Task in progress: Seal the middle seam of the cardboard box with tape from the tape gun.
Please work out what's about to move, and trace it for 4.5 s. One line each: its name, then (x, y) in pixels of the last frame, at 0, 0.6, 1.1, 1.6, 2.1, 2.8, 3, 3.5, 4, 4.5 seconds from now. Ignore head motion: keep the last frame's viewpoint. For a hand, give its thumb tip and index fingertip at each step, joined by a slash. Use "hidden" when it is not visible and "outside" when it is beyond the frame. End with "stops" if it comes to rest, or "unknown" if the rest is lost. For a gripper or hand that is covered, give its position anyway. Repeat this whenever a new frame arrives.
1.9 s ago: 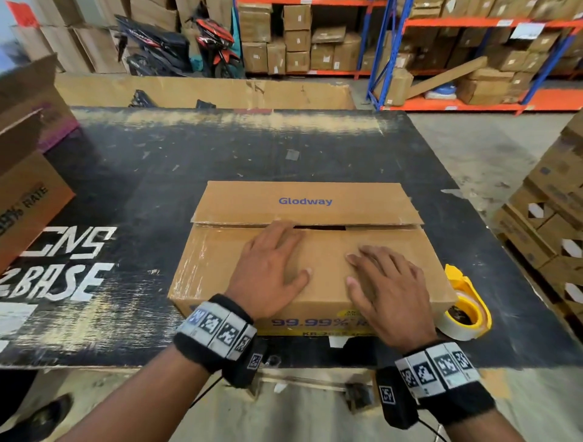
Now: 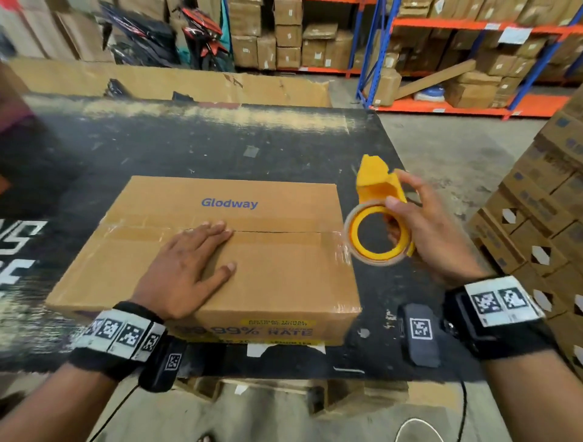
yellow tape gun: (378, 214) (250, 202) (120, 190) (119, 191) (129, 195) (124, 201) (122, 201) (217, 191) (297, 208) (302, 211)
left hand: (231, 265)/(230, 233) (165, 251)/(166, 214) (95, 241)/(102, 210) (93, 190)/(107, 174) (62, 200)/(70, 189) (86, 229)/(96, 209) (102, 243)/(108, 205) (100, 245)/(106, 205) (116, 245)/(119, 204) (263, 254)/(249, 214)
right hand: (387, 197)/(390, 175) (248, 210)/(243, 172) (119, 199)/(111, 160) (123, 204)/(112, 164) (126, 204)/(120, 172) (122, 213)/(115, 183) (121, 214)/(112, 183) (225, 211)/(200, 175) (304, 225)/(276, 189) (301, 220)/(273, 191)

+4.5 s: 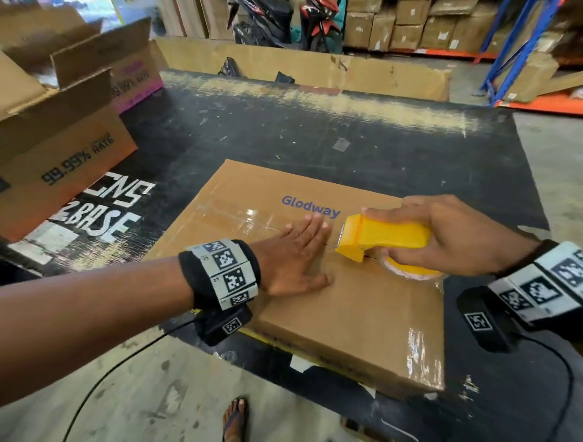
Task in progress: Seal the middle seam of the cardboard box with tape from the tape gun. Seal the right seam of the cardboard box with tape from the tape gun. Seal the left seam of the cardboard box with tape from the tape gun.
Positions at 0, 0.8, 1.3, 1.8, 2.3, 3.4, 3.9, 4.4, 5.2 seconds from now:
yellow tape gun: (390, 242) (530, 317) (562, 351) outside (518, 369) (443, 256) (440, 263) outside outside
left hand: (331, 275)/(325, 223) (347, 285)/(332, 229) (445, 299)/(468, 287) (538, 271)/(547, 273) (480, 166)/(511, 154) (425, 196)/(438, 195) (404, 228)/(439, 207) (402, 228)/(440, 211) (450, 406)/(507, 403)
right hand: (388, 254)/(359, 210) (524, 321)/(482, 288) (552, 351)/(530, 301) (570, 383)/outside (441, 366)/outside (421, 252)/(483, 224) (413, 258)/(469, 226) outside outside

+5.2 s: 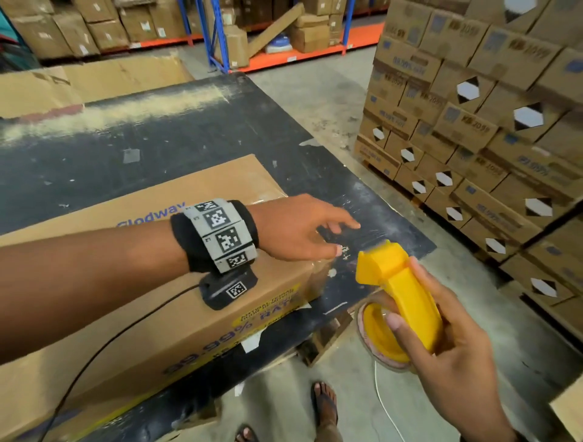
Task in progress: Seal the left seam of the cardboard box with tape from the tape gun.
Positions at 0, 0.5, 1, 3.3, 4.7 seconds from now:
yellow tape gun: (397, 301) (273, 263) (106, 324) outside (287, 390)
left hand: (342, 251)/(358, 227) (249, 202)/(265, 179) outside outside/(26, 229) (194, 359)/(208, 310)
right hand: (389, 325)/(412, 265) (261, 306)/(297, 225) (67, 397)/(86, 264) outside/(39, 415) (292, 398)/(297, 334)

